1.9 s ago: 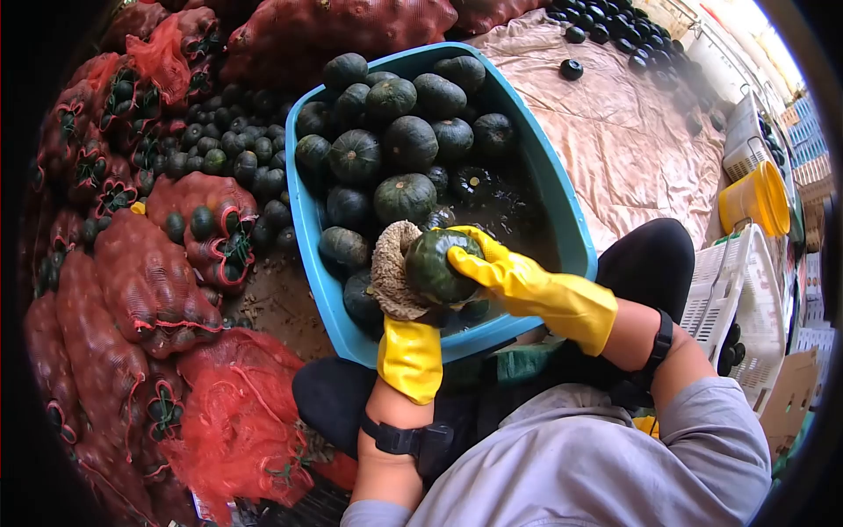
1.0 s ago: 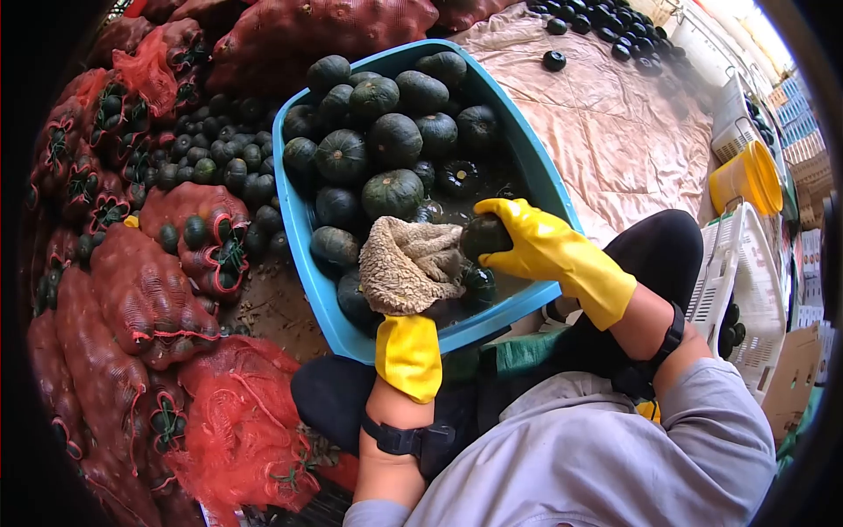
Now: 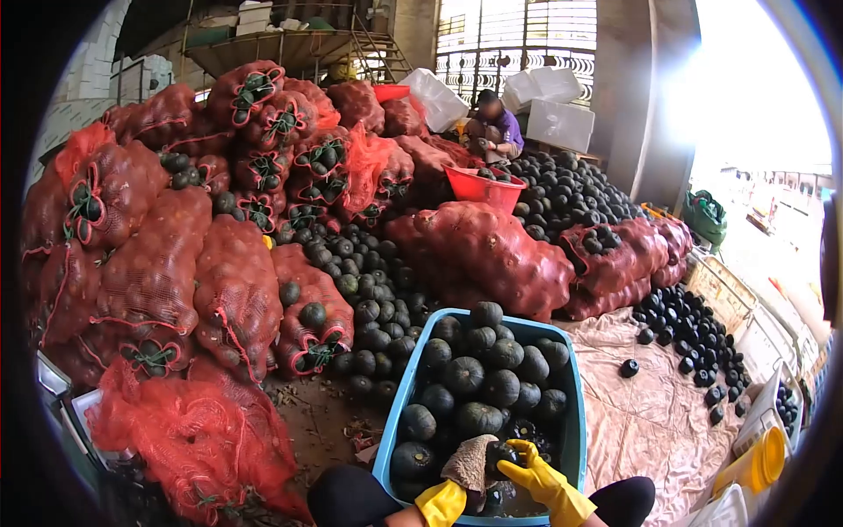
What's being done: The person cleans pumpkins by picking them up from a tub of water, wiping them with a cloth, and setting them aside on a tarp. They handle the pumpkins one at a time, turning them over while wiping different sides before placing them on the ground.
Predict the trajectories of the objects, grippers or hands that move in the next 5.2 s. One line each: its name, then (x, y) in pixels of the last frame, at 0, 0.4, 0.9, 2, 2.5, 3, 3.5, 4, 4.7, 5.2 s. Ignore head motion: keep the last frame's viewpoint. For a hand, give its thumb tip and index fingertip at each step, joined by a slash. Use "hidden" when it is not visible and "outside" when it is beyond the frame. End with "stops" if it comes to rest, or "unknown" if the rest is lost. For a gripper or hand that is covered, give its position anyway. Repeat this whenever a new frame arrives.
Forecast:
beige wiping cloth: (469, 462) (464, 463) (466, 463) (482, 465) (494, 473) (486, 471) (483, 468) (494, 456) (459, 456) (457, 456)
dark green pumpkin: (502, 460) (495, 465) (500, 466) (521, 487) (693, 436) hidden hidden hidden hidden hidden
dark green pumpkin: hidden hidden hidden (548, 462) (548, 462) (535, 451) (510, 465) (504, 465) (494, 464) (491, 461)
left hand: (512, 465)/(499, 451) (511, 461)/(501, 448) (500, 471)/(501, 446) (505, 487)/(509, 475) (500, 467)/(506, 465) (507, 473)/(509, 465) (529, 479)/(529, 459) (523, 442)/(532, 440) (492, 485)/(493, 443) (499, 476)/(497, 445)
right hand: (501, 468)/(512, 444) (484, 469)/(497, 447) (485, 478)/(500, 443) (508, 495)/(520, 466) (691, 439)/(682, 423) (530, 476)/(533, 452) (497, 461)/(508, 443) (496, 453)/(509, 437) (490, 474)/(499, 444) (487, 476)/(501, 444)

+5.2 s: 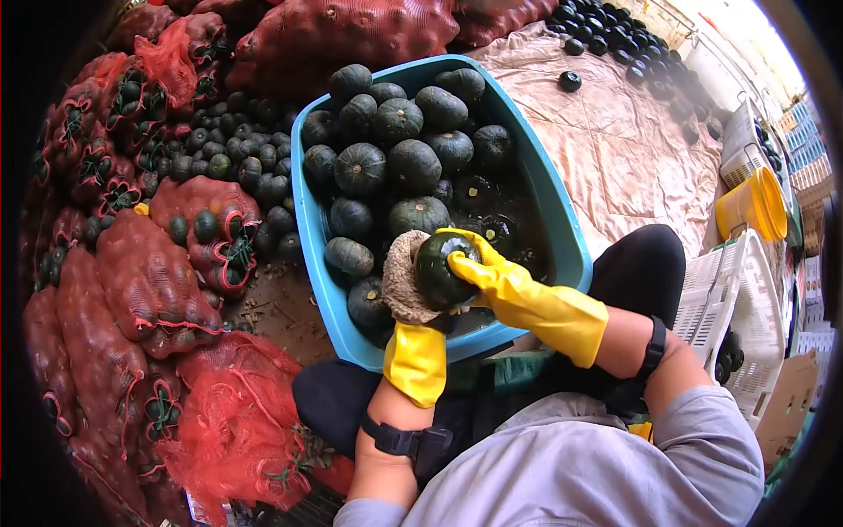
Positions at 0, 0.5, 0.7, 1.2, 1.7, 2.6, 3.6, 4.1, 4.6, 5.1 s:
beige wiping cloth: (404, 278) (422, 287) (400, 281) (423, 283) (417, 281) (430, 276) (445, 281) (429, 288) (413, 286) (405, 282)
dark green pumpkin: (445, 269) (448, 252) (445, 272) (442, 241) (476, 267) hidden hidden hidden hidden hidden
dark green pumpkin: (495, 233) hidden hidden hidden hidden (497, 227) (470, 234) (453, 255) (450, 255) (450, 271)
left hand: (471, 276)/(445, 237) (465, 262)/(431, 236) (458, 270)/(430, 240) (478, 271)/(432, 229) (454, 257)/(435, 240) (450, 253)/(465, 250) (494, 273)/(453, 217) (489, 267)/(461, 233) (469, 275)/(439, 234) (466, 288)/(437, 236)
right hand: (452, 292)/(446, 237) (445, 265)/(449, 222) (445, 283)/(439, 232) (444, 246)/(455, 203) (496, 224)/(457, 242) (482, 259)/(476, 221) (457, 255)/(465, 210) (463, 241)/(461, 208) (455, 279)/(460, 223) (463, 282)/(446, 223)

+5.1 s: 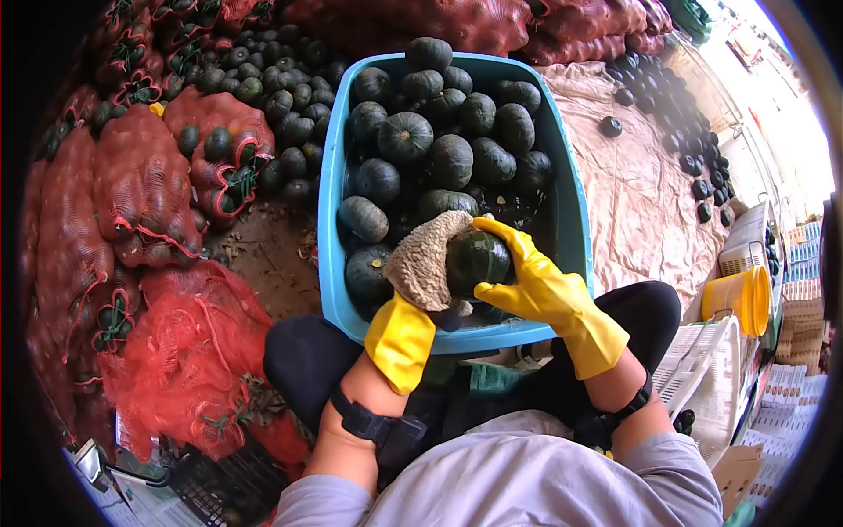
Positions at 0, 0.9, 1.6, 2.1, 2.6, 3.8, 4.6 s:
beige wiping cloth: (424, 261) (430, 264) (346, 328) (408, 277) (402, 305) (421, 258) (448, 276)
dark green pumpkin: (477, 263) (682, 129) hidden hidden hidden hidden hidden
dark green pumpkin: hidden hidden (503, 273) (432, 365) (421, 349) (470, 252) (480, 233)
right hand: (483, 278)/(484, 216) (596, 201)/(585, 178) (506, 305)/(490, 253) (463, 288)/(484, 222) (467, 255)/(477, 218) (464, 269)/(481, 209) (466, 255)/(495, 207)

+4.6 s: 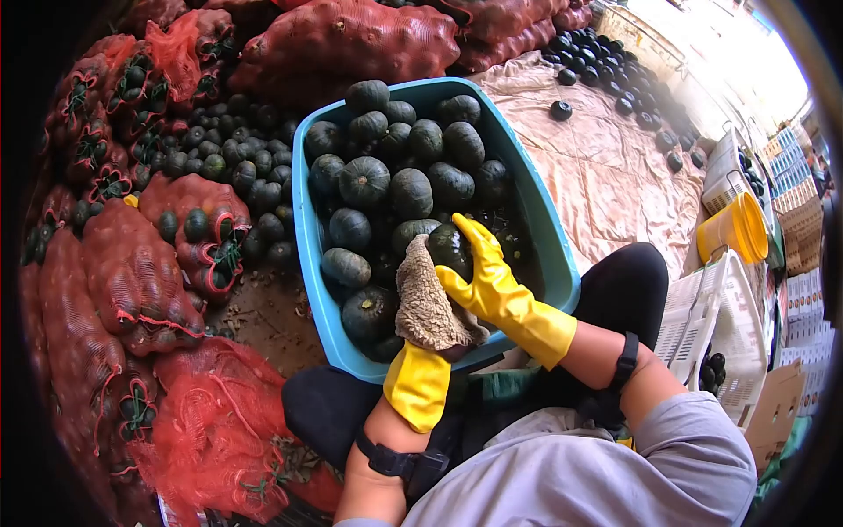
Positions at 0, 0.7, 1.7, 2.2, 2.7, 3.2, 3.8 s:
beige wiping cloth: (429, 298) (421, 285) (427, 287) (414, 286) (407, 285) (423, 288) (429, 286)
dark green pumpkin: (449, 250) (644, 90) hidden hidden hidden hidden hidden
dark green pumpkin: hidden (508, 295) (462, 273) (455, 286) (449, 273) (463, 274) (749, 309)
left hand: (484, 301)/(435, 239) (420, 251)/(441, 250) (473, 254)/(484, 238) (471, 284)/(450, 250) (461, 272)/(429, 237) (481, 296)/(454, 255) (479, 316)/(456, 259)
right hand: (442, 274)/(456, 223) (519, 232)/(509, 213) (449, 275)/(461, 227) (447, 284)/(443, 251) (451, 273)/(445, 248) (458, 287)/(468, 248) (521, 283)/(507, 259)

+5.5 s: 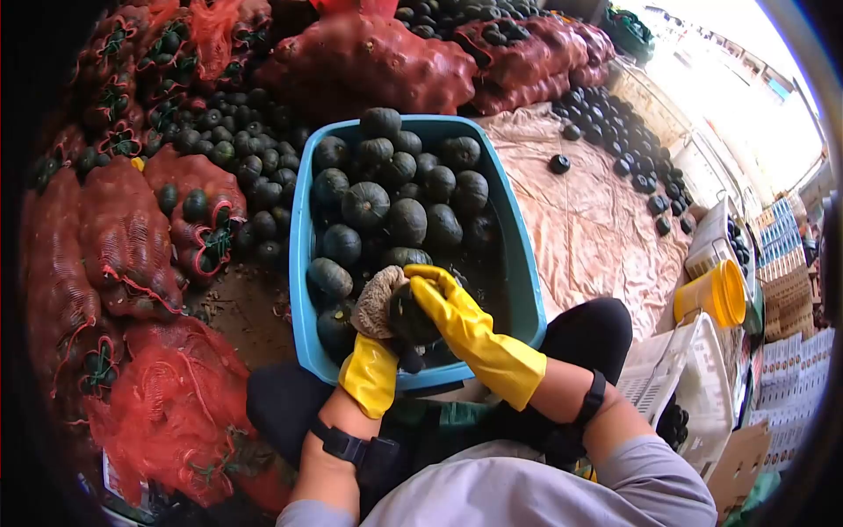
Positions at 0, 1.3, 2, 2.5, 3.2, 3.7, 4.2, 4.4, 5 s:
beige wiping cloth: (378, 302) (392, 313) (400, 306) (420, 321) (396, 305) (373, 297) (390, 311) (379, 304) (389, 312)
dark green pumpkin: (416, 312) (609, 267) hidden hidden hidden hidden hidden hidden hidden
dark green pumpkin: hidden (460, 287) (449, 281) (435, 267) (430, 301) (421, 302) (424, 289) (425, 303) (425, 283)
left hand: (417, 295)/(410, 273) (435, 319)/(421, 282) (430, 321)/(429, 302) (482, 302)/(460, 263) (443, 307)/(438, 278) (426, 291)/(421, 268) (437, 291)/(433, 275) (423, 295)/(413, 275) (439, 294)/(420, 276)
right hand: (414, 288)/(409, 275) (635, 267)/(607, 249) (434, 292)/(445, 270) (413, 285)/(439, 241) (416, 302)/(427, 269) (424, 305)/(420, 269) (427, 286)/(435, 264) (417, 323)/(428, 267) (423, 285)/(439, 262)

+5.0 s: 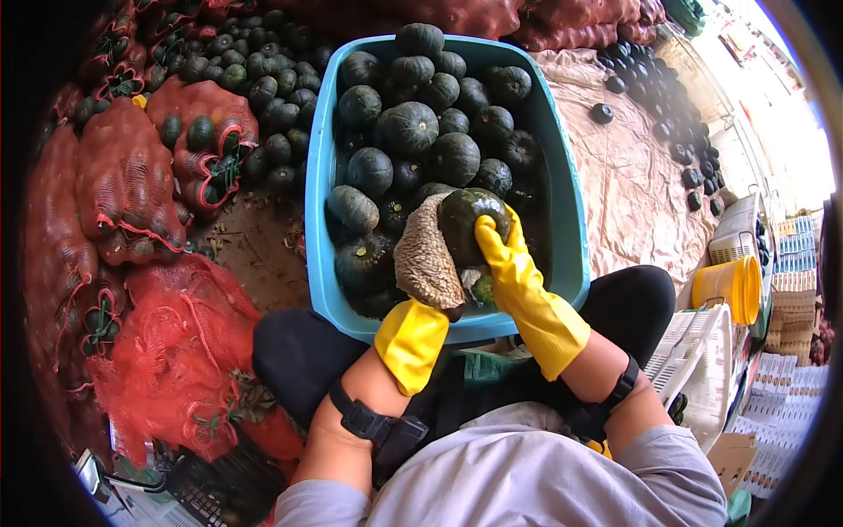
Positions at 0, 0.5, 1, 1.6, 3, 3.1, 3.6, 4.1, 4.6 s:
beige wiping cloth: (427, 256) (441, 262) (426, 253) (430, 247) (446, 275) (444, 276) (421, 244) (445, 257) (420, 248)
dark green pumpkin: (473, 225) (483, 222) (490, 247) (530, 228) hidden hidden hidden hidden hidden
dark green pumpkin: (432, 196) (432, 196) (432, 196) (432, 196) (441, 203) (442, 207) (465, 237) (490, 202) (464, 243)
left hand: (487, 240)/(467, 216) (493, 259)/(465, 202) (483, 239)/(463, 208) (474, 252)/(470, 247) (476, 261)/(454, 243) (472, 258)/(449, 239) (501, 251)/(486, 204) (475, 236)/(460, 225) (471, 228)/(455, 193)
right hand: (469, 227)/(484, 201) (467, 231)/(500, 190) (527, 216)/(477, 219) (513, 239)/(529, 203) (439, 224)/(439, 185) (430, 228)/(432, 192) (464, 247)/(468, 200) (471, 203)/(495, 174) (470, 228)/(465, 192)

